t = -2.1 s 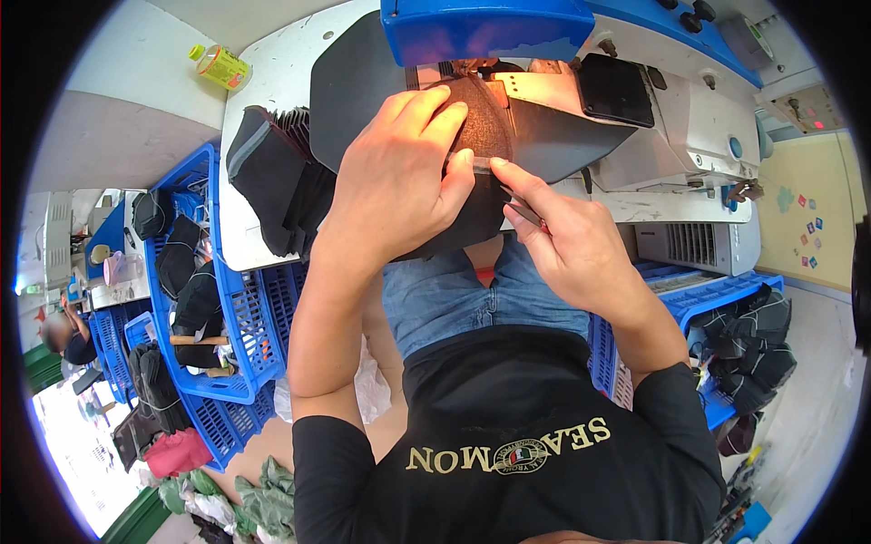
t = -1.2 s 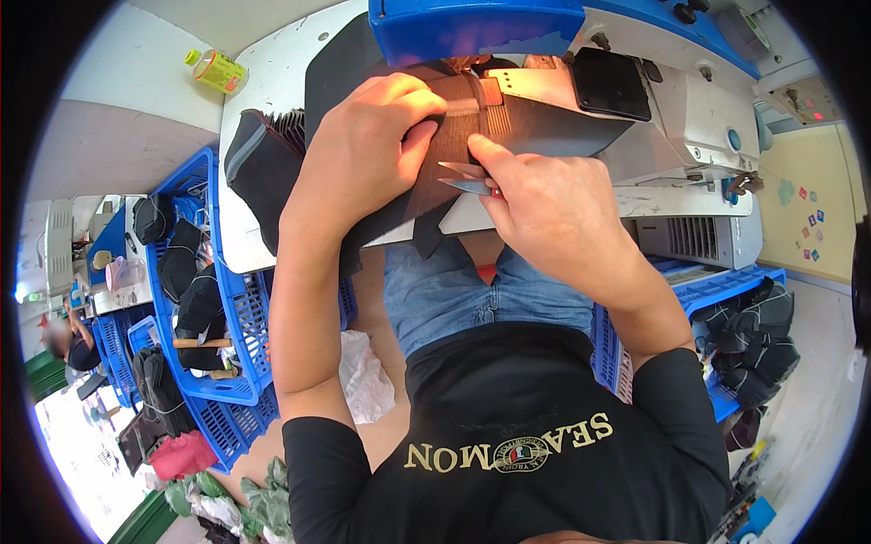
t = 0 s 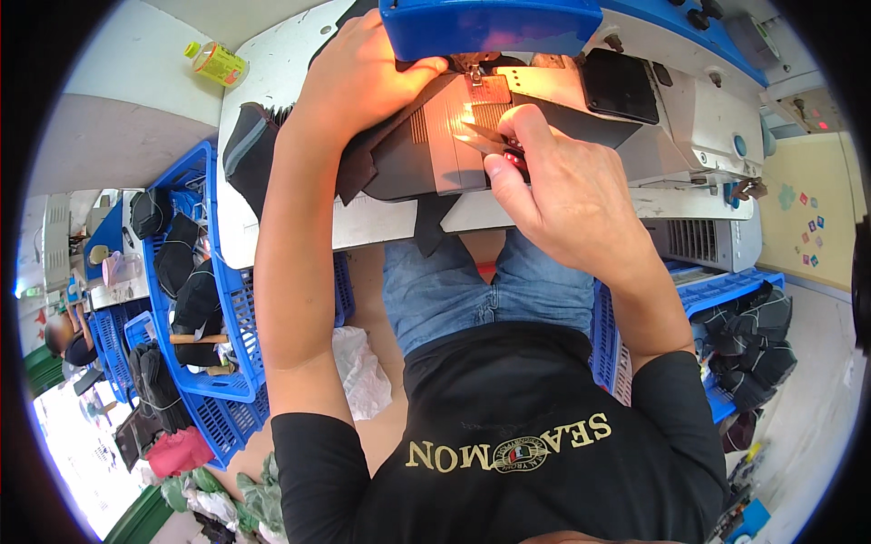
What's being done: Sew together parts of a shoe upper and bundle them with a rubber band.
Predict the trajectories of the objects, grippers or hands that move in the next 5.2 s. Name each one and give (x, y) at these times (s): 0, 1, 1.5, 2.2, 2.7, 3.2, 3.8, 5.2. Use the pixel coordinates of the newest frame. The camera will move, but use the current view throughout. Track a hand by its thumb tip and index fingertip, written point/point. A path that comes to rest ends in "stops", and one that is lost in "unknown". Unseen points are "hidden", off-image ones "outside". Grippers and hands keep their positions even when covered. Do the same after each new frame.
red-handled scissors: (498, 144) (467, 97) (502, 212) hidden hidden hidden hidden hidden
stack of black shoe upper pieces: (253, 156) (253, 156) (253, 156) (305, 175) (291, 167) (298, 168) (297, 175) (293, 184)
black shoe upper piece with gray stripe: (374, 116) (261, 136) (269, 174) hidden hidden hidden hidden hidden
left hand: (453, 59)/(429, 8) (231, 124)/(227, 104) (259, 158)/(245, 146) (294, 95)/(275, 112) (245, 120)/(232, 116) (252, 151)/(289, 163) (263, 123)/(263, 127) (492, 210)/(464, 156)
right hand: (493, 164)/(519, 136) (468, 113)/(481, 87) (505, 209)/(504, 189) (474, 179)/(474, 163) (427, 166)/(430, 154) (314, 114)/(333, 111) (298, 109)/(314, 121) (502, 169)/(502, 167)

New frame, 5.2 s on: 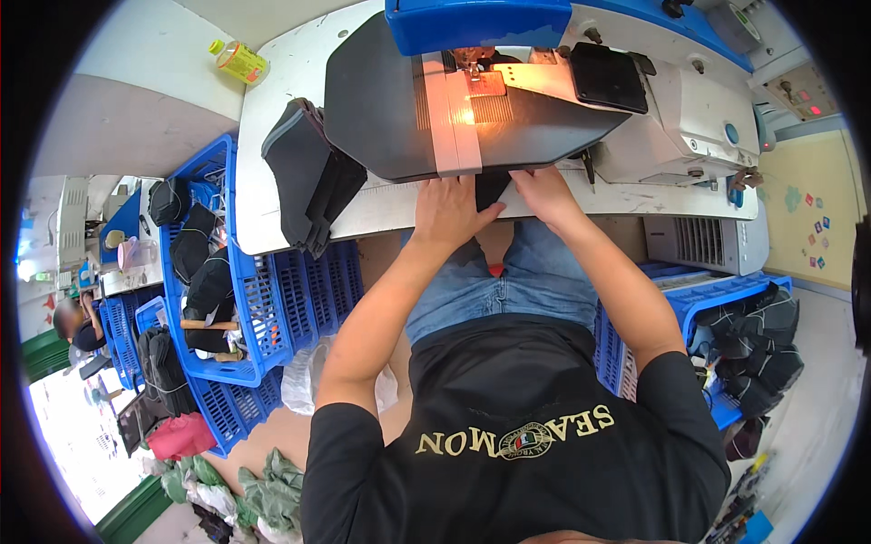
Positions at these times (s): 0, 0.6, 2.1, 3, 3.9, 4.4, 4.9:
red-handled scissors: hidden hidden (531, 202) (504, 202) (543, 120) (524, 109) (470, 87)
black shoe upper piece with gray stripe: (487, 190) (473, 211) (466, 166) (445, 147) (423, 108) (381, 105) (385, 103)
left hand: (498, 205)/(471, 153) (466, 177)/(465, 169) (467, 138)/(457, 91) (445, 117)/(447, 101) (457, 111)/(443, 69) (434, 64)/(421, 38) (384, 75)/(373, 45)
right hand: (508, 166)/(509, 165) (505, 171)/(502, 176) (503, 211)/(497, 176) (490, 210)/(480, 159) (528, 128)/(550, 109) (518, 120)/(542, 107) (469, 101)/(487, 92)

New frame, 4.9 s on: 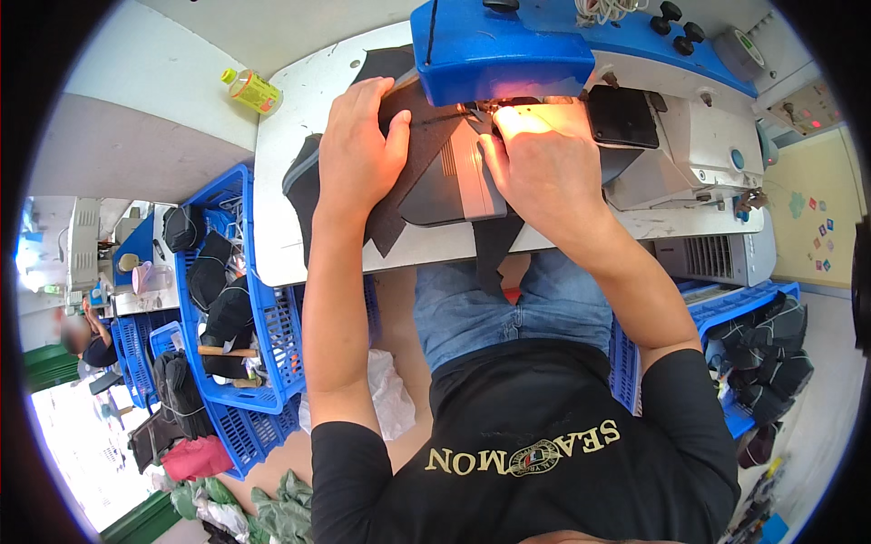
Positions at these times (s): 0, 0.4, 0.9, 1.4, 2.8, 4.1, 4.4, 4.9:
red-handled scissors: (489, 126) (508, 150) (516, 193) (499, 244) hidden (535, 229) (539, 220) (528, 241)
black shoe upper piece with gray stripe: (406, 143) (412, 158) (441, 197) (284, 197) (316, 191) stops
black shoe upper piece with gray stripe: hidden hidden hidden hidden (476, 246) (484, 208) (483, 204) (478, 200)
left hand: (403, 114)/(391, 82) (384, 138)/(394, 119) (416, 224)/(432, 199) (265, 204)/(269, 181) (447, 218)/(435, 195) (469, 198)/(468, 163) (482, 171)/(476, 136) (472, 169)/(474, 135)
right hand: (488, 141)/(504, 131) (503, 158)/(517, 136) (499, 206)/(496, 203) (496, 254)/(497, 259) (505, 184)/(508, 200) (518, 241)/(507, 198) (520, 231)/(512, 190) (520, 251)/(509, 198)

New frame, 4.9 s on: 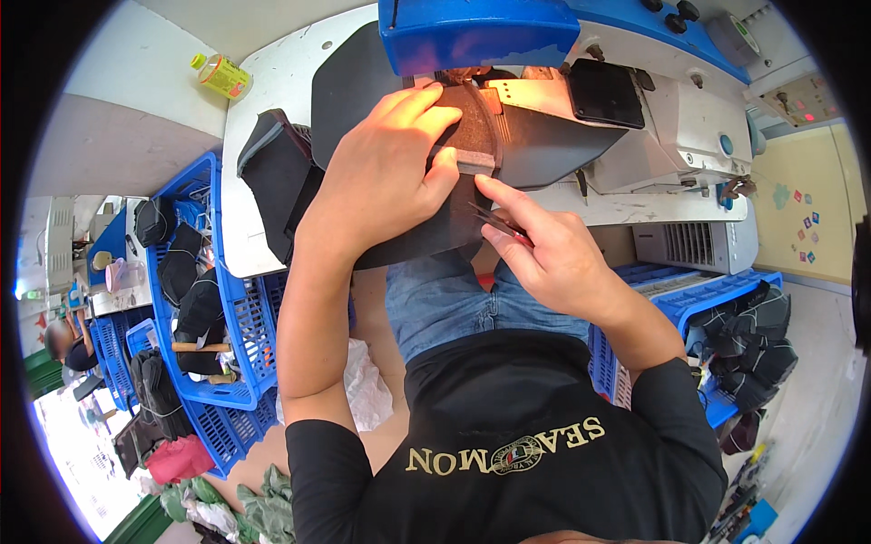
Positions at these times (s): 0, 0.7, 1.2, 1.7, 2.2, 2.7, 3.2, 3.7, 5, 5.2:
red-handled scissors: (504, 224) (474, 197) (488, 166) (495, 136) (459, 104) (479, 239) (507, 239) (533, 239) (508, 207) (501, 203)
black shoe upper piece with gray stripe: (449, 180) (441, 138) (415, 119) (351, 124) (360, 115) (276, 180) (275, 168) stops
black shoe upper piece with gray stripe: hidden hidden hidden hidden hidden hidden (456, 216) (485, 250) (452, 182) (441, 168)
left hand: (443, 147)/(446, 111) (440, 140)/(438, 105) (444, 126)/(431, 81) (407, 84)/(401, 48) (382, 104)/(355, 62) (262, 154)/(248, 128) (422, 188)/(418, 172) (462, 262)/(457, 244) (447, 156)/(446, 110) (432, 141)/(437, 114)
right hand: (495, 235)/(483, 178) (493, 207)/(480, 162) (492, 179)/(492, 141) (494, 151)/(514, 130) (464, 120)/(479, 108) (482, 237)/(489, 219) (496, 190)/(506, 189) (513, 243)/(537, 245) (497, 217)/(494, 164) (494, 210)/(490, 163)

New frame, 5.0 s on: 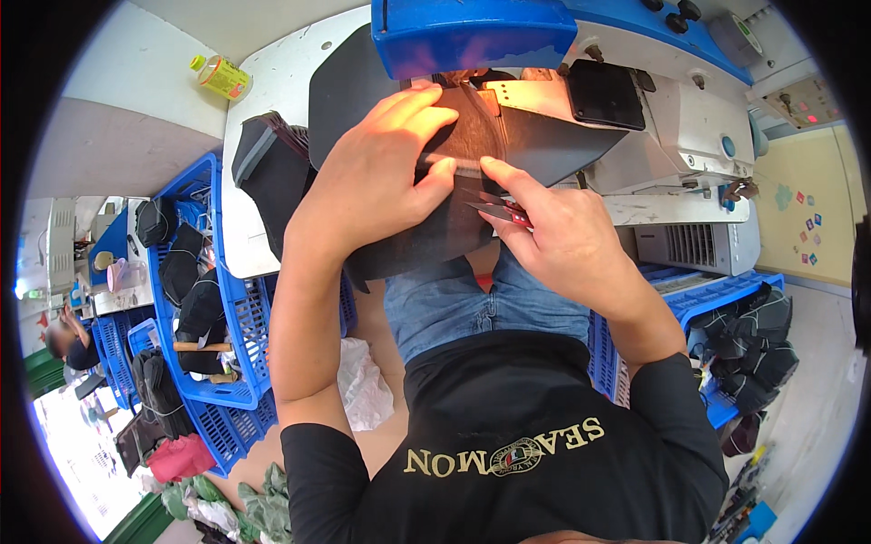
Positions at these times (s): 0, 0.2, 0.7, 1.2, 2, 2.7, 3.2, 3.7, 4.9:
red-handled scissors: (505, 209) (498, 205) (478, 181) (485, 166) (476, 124) (495, 220) (507, 205) (514, 195) (514, 195)
stack of black shoe upper pieces: (272, 170) (272, 170) (272, 170) (272, 170) (272, 170) (272, 170) (296, 188) (289, 188) (355, 242)
black shoe upper piece with gray stripe: (449, 184) (438, 170) (434, 146) (416, 124) (374, 125) (389, 175) (280, 177) hidden hidden
left hand: (443, 157)/(443, 112) (429, 142)/(434, 115) (435, 139)/(437, 108) (442, 127)/(430, 84) (393, 105)/(368, 59) (361, 173)/(375, 142) (252, 162)/(242, 136) (226, 171)/(268, 158) (315, 244)/(338, 231)
right hand: (495, 219)/(491, 166) (491, 212)/(488, 164) (495, 185)/(485, 156) (497, 170)/(499, 150) (476, 137)/(496, 123) (478, 231)/(486, 194) (483, 195)/(489, 175) (328, 182)/(342, 156) (308, 198)/(332, 178)

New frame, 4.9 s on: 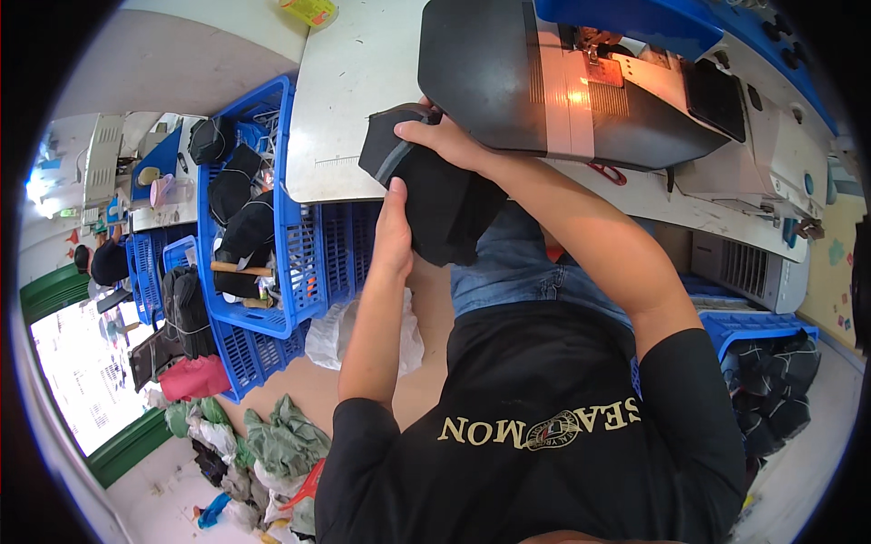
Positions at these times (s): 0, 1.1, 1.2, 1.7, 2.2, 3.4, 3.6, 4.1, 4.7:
stack of black shoe upper pieces: (435, 184) (435, 180) (439, 179) (438, 200) (433, 221) (456, 220) (452, 225) (454, 216) (456, 186)
left hand: (392, 178)/(415, 171) (453, 199)/(452, 185) (457, 206)/(453, 187) (428, 248)/(431, 202) (373, 230)/(416, 189) (412, 232)/(434, 199) (399, 236)/(433, 199) (394, 201)/(426, 183) (399, 144)/(438, 147)
right hand: (394, 130)/(420, 115) (456, 180)/(460, 142) (462, 196)/(469, 139) (472, 194)/(475, 154) (413, 219)/(417, 157) (456, 162)/(459, 146) (458, 178)/(461, 149) (451, 223)/(440, 175) (462, 153)/(462, 127)

